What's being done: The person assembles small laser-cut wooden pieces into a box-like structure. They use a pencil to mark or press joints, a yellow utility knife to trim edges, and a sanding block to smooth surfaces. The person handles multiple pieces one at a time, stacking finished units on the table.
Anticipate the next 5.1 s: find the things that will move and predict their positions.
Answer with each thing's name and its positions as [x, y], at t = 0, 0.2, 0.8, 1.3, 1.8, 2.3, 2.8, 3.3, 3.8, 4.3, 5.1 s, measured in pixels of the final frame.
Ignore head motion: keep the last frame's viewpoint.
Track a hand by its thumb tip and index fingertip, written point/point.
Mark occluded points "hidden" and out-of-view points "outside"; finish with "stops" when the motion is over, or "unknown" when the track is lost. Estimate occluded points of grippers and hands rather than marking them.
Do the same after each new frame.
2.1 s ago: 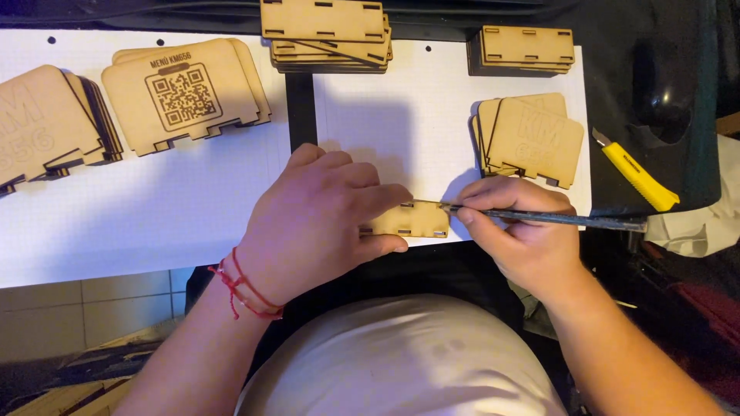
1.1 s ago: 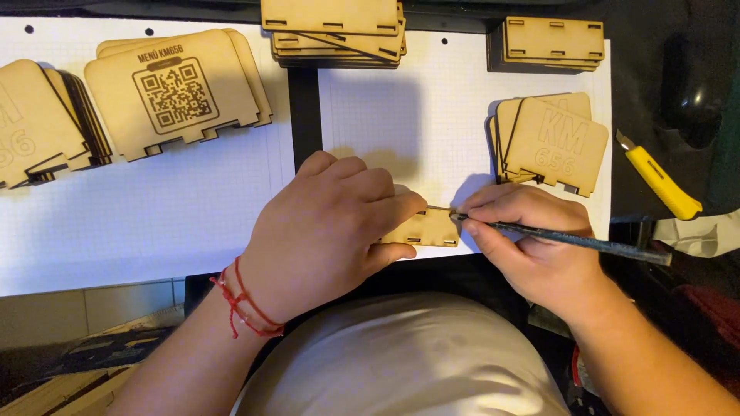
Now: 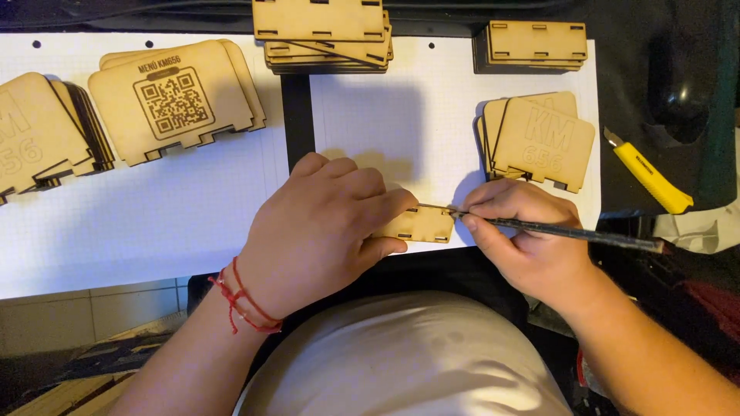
slotted wooden strip: [412, 224] [413, 223] [412, 223] [420, 221] [416, 202] [398, 196] [393, 196] [409, 202] [409, 201] [410, 203] [408, 208]
black pencil: [555, 230] [566, 222] [552, 231] [615, 218] [529, 185] [471, 169] [485, 152] [623, 249] [503, 263] [560, 275] outside
left hand: [405, 253]/[402, 210] [405, 252]/[402, 209] [406, 253]/[401, 209] [410, 247]/[407, 204] [402, 229]/[399, 208] [385, 204]/[387, 204] [383, 198]/[390, 197] [399, 202]/[385, 203] [404, 192]/[400, 202] [396, 195]/[391, 209] [403, 207]/[390, 220]
right hand: [469, 219]/[478, 222] [478, 219]/[486, 219] [468, 222]/[473, 218] [541, 217]/[527, 216] [463, 205]/[447, 178] [434, 205]/[428, 206] [431, 204]/[438, 211] [534, 235]/[492, 216] [450, 219]/[441, 214] [492, 204]/[494, 211] outside

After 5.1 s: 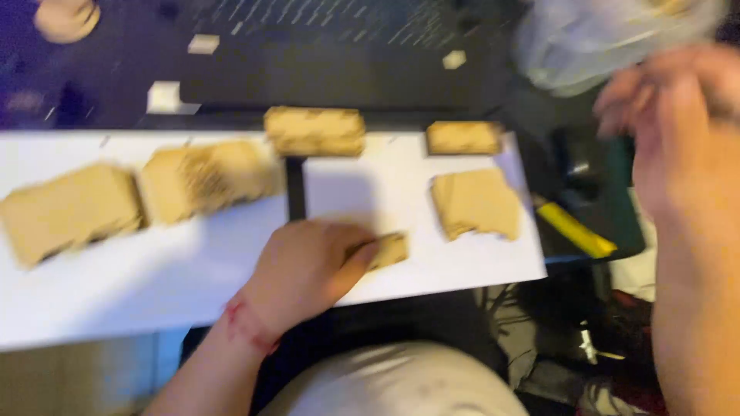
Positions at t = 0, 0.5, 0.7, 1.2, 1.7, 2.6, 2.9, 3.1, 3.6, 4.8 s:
black pencil: [711, 102] [484, 283] [482, 278] [481, 280] [483, 267] [482, 258] [480, 263] [489, 255] [480, 282] [470, 296]
right hand: [666, 84]/[653, 81] [430, 271]/[420, 267] [429, 267]/[421, 264] [427, 269]/[421, 264] [430, 265]/[421, 265] [427, 261]/[420, 268] [423, 265]/[416, 265] [432, 259]/[426, 264] [427, 265]/[424, 265] [419, 278]/[413, 270]

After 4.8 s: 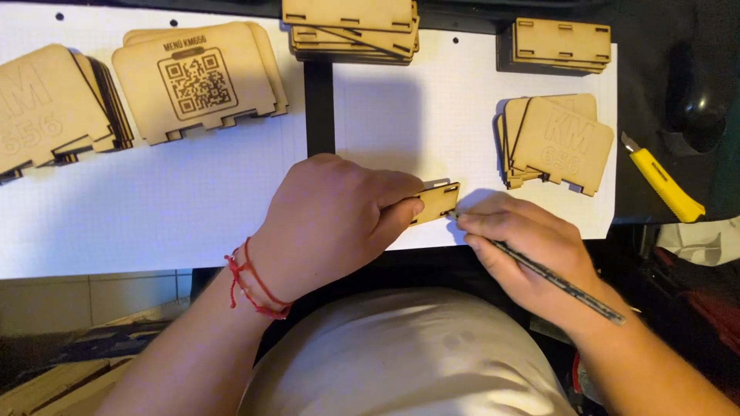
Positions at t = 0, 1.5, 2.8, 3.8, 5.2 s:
slotted wooden strip: [428, 205] [488, 285] [406, 193] [414, 216] [539, 287]
black pencil: [535, 267] [674, 294] [648, 171] [664, 74] [684, 117]
yellow utility knife: [663, 181] [663, 181] [663, 181] [663, 181] [620, 380]
left hand: [413, 204]/[390, 218] [496, 309]/[516, 322] [411, 217]/[406, 161] [407, 238]/[419, 196] [480, 305]/[524, 295]
right hand: [469, 237]/[461, 226] [551, 315]/[525, 272] [626, 172]/[617, 162] [682, 104]/[694, 80] [615, 339]/[604, 257]

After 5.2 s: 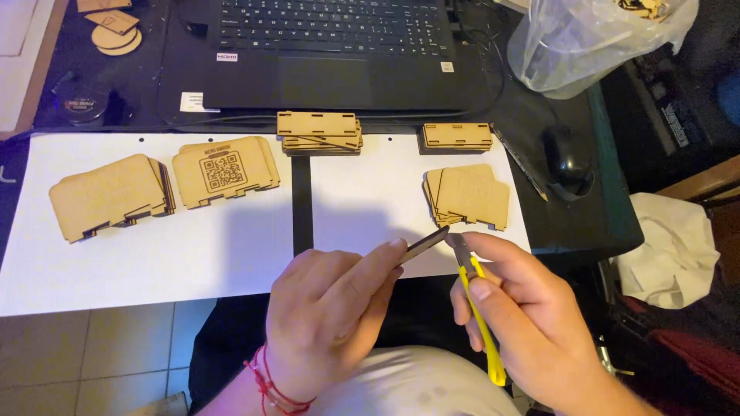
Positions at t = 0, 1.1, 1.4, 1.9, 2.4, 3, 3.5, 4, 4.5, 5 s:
slotted wooden strip: [414, 248] [431, 249] [431, 246] [420, 245] [426, 246] [415, 266] [433, 273] [440, 265] [437, 260] [437, 266]
yellow utility knife: [480, 310] [479, 294] [478, 293] [471, 280] [477, 279] [503, 301] [499, 291] [496, 336] [491, 333] [488, 344]
left hand: [390, 271]/[398, 246] [393, 278]/[414, 254] [400, 285]/[420, 254] [406, 286]/[417, 254] [406, 287]/[416, 253] [403, 290]/[404, 254] [412, 303]/[416, 273] [398, 298]/[419, 271] [403, 297]/[423, 270] [403, 305]/[425, 273]
right hand: [480, 289]/[464, 240] [460, 300]/[458, 244] [461, 301]/[455, 245] [458, 284]/[449, 235] [463, 286]/[453, 234] [486, 303]/[476, 251] [483, 286]/[475, 247] [490, 296]/[457, 272] [481, 291]/[445, 272] [469, 298]/[434, 283]

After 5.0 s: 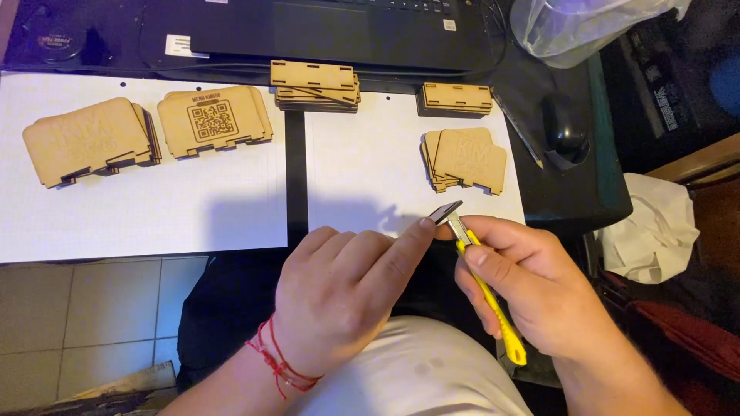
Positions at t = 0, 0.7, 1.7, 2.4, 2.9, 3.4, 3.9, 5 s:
slotted wooden strip: [438, 215] [445, 213] [444, 212] [431, 211] [435, 212] [380, 206] [464, 252] [444, 195]
yellow utility knife: [487, 291] [505, 306] [483, 260] [473, 240] [477, 239] [543, 257] [512, 254] [570, 213]
left hand: [402, 253]/[426, 221] [404, 243]/[426, 219] [398, 248]/[426, 220] [408, 253]/[423, 221] [402, 243]/[422, 221] [382, 235]/[374, 192] [419, 263]/[395, 183] [417, 207]/[428, 208]
right hand: [469, 249]/[432, 238] [501, 269]/[464, 248] [483, 273]/[467, 225] [468, 248]/[450, 208] [471, 249]/[456, 209] [543, 254]/[512, 217] [493, 230]/[486, 227] [550, 204]/[535, 210]

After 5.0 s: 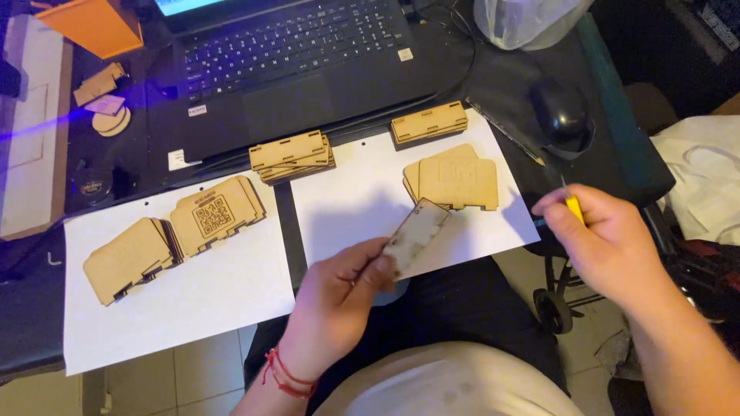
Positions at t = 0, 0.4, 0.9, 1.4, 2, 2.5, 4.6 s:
slotted wooden strip: [413, 239] [308, 129] [330, 187] [333, 188] [311, 258] [351, 282] outside
yellow utility knife: [576, 213] [592, 258] [571, 272] [575, 248] [520, 163] [539, 181] [539, 181]
dark sandpaper piece: hidden hidden hidden hidden hidden [602, 158] [458, 368]
left hand: [385, 259]/[402, 255] [275, 150]/[281, 138] [315, 202]/[310, 199] [301, 201]/[304, 192] [303, 276]/[284, 261] [329, 262]/[334, 270] [414, 363]/[416, 394]
right hand: [547, 210]/[536, 217] [559, 258]/[552, 248] [546, 277]/[538, 259] [547, 252]/[542, 227] [517, 165]/[518, 134] [585, 156]/[579, 146] outside

